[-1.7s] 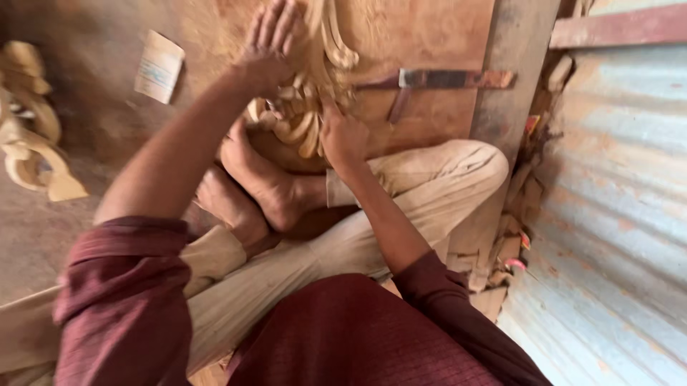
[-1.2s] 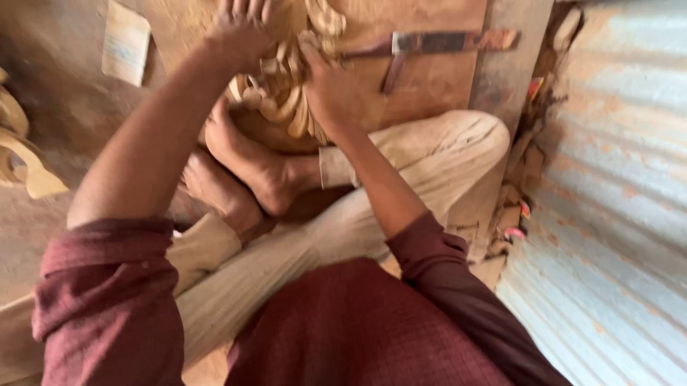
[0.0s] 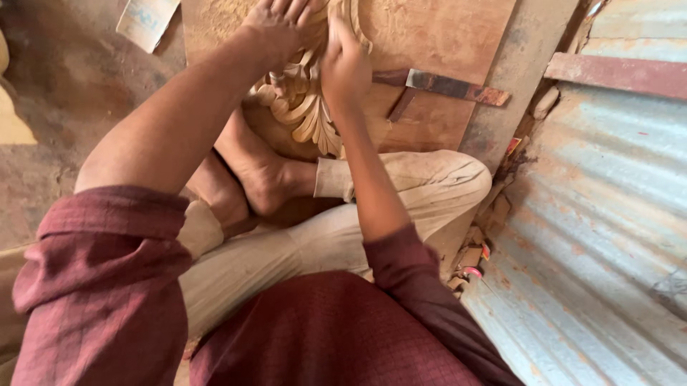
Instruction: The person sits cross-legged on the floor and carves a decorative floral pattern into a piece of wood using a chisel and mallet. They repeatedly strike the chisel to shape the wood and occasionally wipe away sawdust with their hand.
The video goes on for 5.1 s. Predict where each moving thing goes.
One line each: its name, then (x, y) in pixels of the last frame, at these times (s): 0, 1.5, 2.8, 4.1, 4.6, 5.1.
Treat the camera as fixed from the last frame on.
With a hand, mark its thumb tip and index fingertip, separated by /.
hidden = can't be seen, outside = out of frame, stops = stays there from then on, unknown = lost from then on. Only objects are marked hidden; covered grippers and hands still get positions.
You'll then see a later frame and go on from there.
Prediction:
carved floral wooden piece: (311, 59) (327, 48) (316, 50) (323, 44) (322, 59) (322, 52)
small folded piece of sandpaper: (332, 21) (342, 90) (337, 22) (339, 87) (361, 85) (346, 69)
left hand: (276, 88)/(305, 39) (281, 83)/(321, 13) (281, 80)/(315, 8) (286, 70)/(317, 4) (283, 89)/(315, 27) (282, 77)/(316, 11)
right hand: (333, 44)/(332, 20) (340, 78)/(340, 52) (339, 58)/(339, 23) (339, 77)/(335, 43) (368, 113)/(361, 94) (354, 86)/(344, 51)

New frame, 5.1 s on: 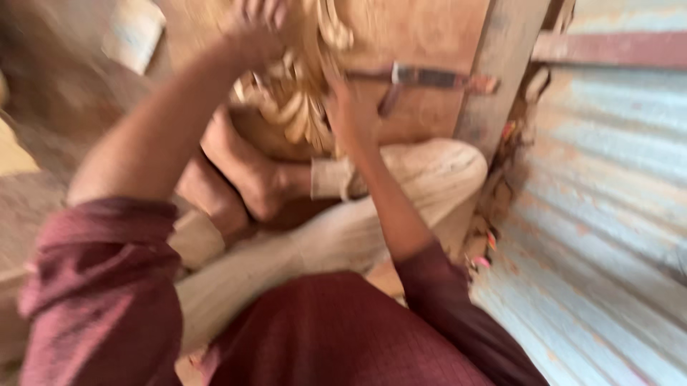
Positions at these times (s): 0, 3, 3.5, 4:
carved floral wooden piece: (303, 56) (279, 68) hidden hidden
small folded piece of sandpaper: (327, 70) (363, 126) stops
left hand: (266, 84)/(293, 17) (270, 55)/(282, 35) unknown
right hand: (336, 85)/(323, 52) (363, 128)/(362, 114) stops

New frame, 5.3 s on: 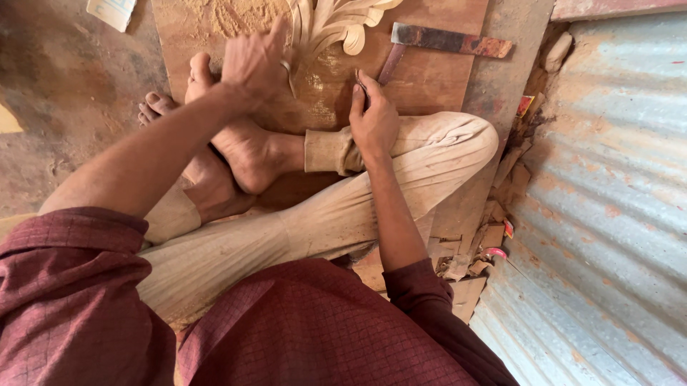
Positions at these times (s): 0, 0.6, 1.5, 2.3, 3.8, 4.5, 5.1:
carved floral wooden piece: (320, 24) (318, 26) (334, 56) (326, 0) (318, 4) outside (324, 2)
small folded piece of sandpaper: (361, 86) (359, 85) (356, 83) outside outside outside (283, 1)
left hand: (289, 49)/(280, 32) (293, 47)/(309, 5) (276, 119)/(297, 72) (172, 153)/(166, 145) (344, 122)/(340, 77) stops
right hand: (357, 86)/(360, 72) (356, 86)/(358, 71) (357, 87)/(358, 66) (318, 12)/outside (310, 17)/outside (320, 24)/outside (317, 19)/outside

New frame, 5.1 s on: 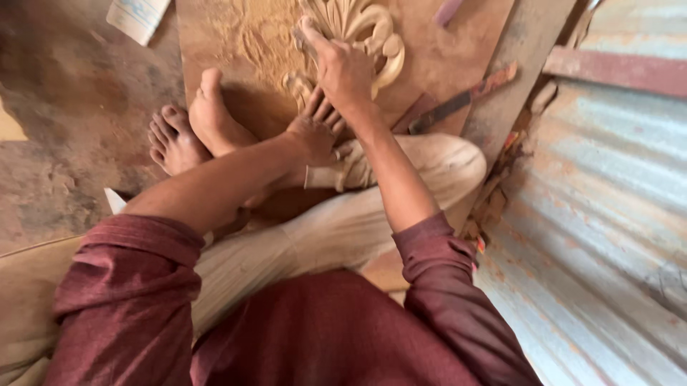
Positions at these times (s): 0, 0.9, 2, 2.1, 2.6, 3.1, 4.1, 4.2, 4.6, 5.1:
carved floral wooden piece: (346, 45) (347, 44) (340, 24) (350, 14) (351, 51) (348, 46) (348, 52) (351, 45) (350, 49) (357, 18)
small folded piece of sandpaper: (304, 35) (319, 48) (311, 26) (327, 36) (300, 26) (319, 42) (335, 71) (312, 24) (314, 32) (311, 31)
left hand: (348, 153)/(348, 110) (345, 162)/(348, 118) (252, 106)/(226, 84) (320, 127)/(310, 103) (345, 166)/(350, 128) (340, 167)/(348, 131) (347, 151)/(350, 110) (349, 151)/(350, 107) (350, 148)/(352, 103) (352, 145)/(361, 105)
right hand: (334, 56)/(316, 33) (335, 60)/(320, 31) (331, 43)/(314, 23) (327, 57)/(319, 37) (315, 55)/(304, 25) (329, 49)/(317, 13) (340, 63)/(329, 46) (331, 52)/(319, 34) (333, 54)/(318, 40) (338, 47)/(321, 21)

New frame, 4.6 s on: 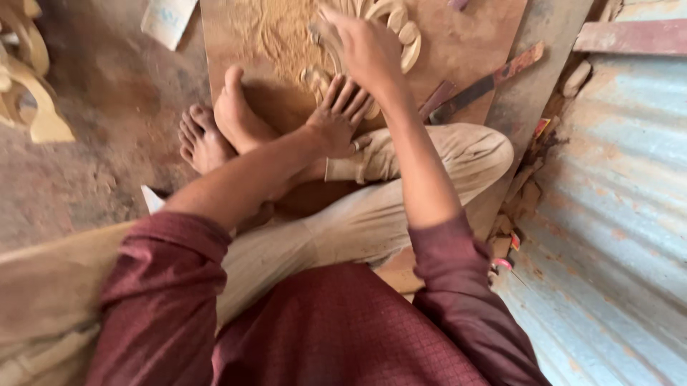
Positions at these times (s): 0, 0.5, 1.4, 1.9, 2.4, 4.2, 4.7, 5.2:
carved floral wooden piece: (363, 41) (372, 11) (359, 33) (358, 38) (359, 34) (250, 8) (361, 29) (350, 62)
small folded piece of sandpaper: (326, 27) (324, 27) (319, 27) (343, 59) (321, 29) (412, 90) (431, 104) (390, 91)
left hand: (368, 143)/(368, 98) (370, 140)/(377, 101) (365, 143)/(368, 104) (359, 147)/(364, 114) (365, 141)/(364, 100) outside (361, 65)/(374, 10) (303, 101)/(349, 61)
right hand: (346, 47)/(331, 35) (350, 38)/(332, 14) (346, 43)/(331, 22) (345, 47)/(331, 28) (341, 45)/(325, 29) (395, 100)/(417, 79) (421, 115)/(438, 96) (390, 100)/(398, 77)

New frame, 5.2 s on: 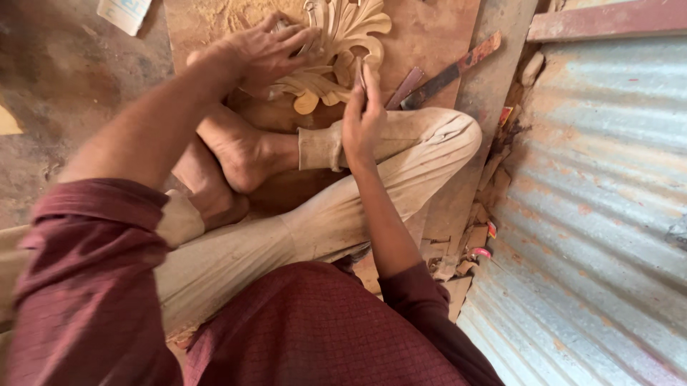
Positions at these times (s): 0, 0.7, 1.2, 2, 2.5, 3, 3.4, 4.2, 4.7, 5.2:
small folded piece of sandpaper: (361, 77) (344, 22) outside (344, 24) (333, 48) (342, 21) (335, 50) (329, 52) (353, 13) (340, 26)
left hand: (275, 95)/(319, 52) (305, 94)/outside (306, 96)/(319, 2) (304, 83)/outside (306, 92)/outside (305, 97)/(317, 2) stops
right hand: (361, 85)/(368, 63) (341, 31)/(344, 5) (341, 30)/outside (331, 43)/(339, 23) (339, 39)/(344, 5) (338, 36)/(342, 13) (338, 44)/(346, 10) (333, 48)/(349, 9) (339, 47)/(355, 8) (330, 40)/outside

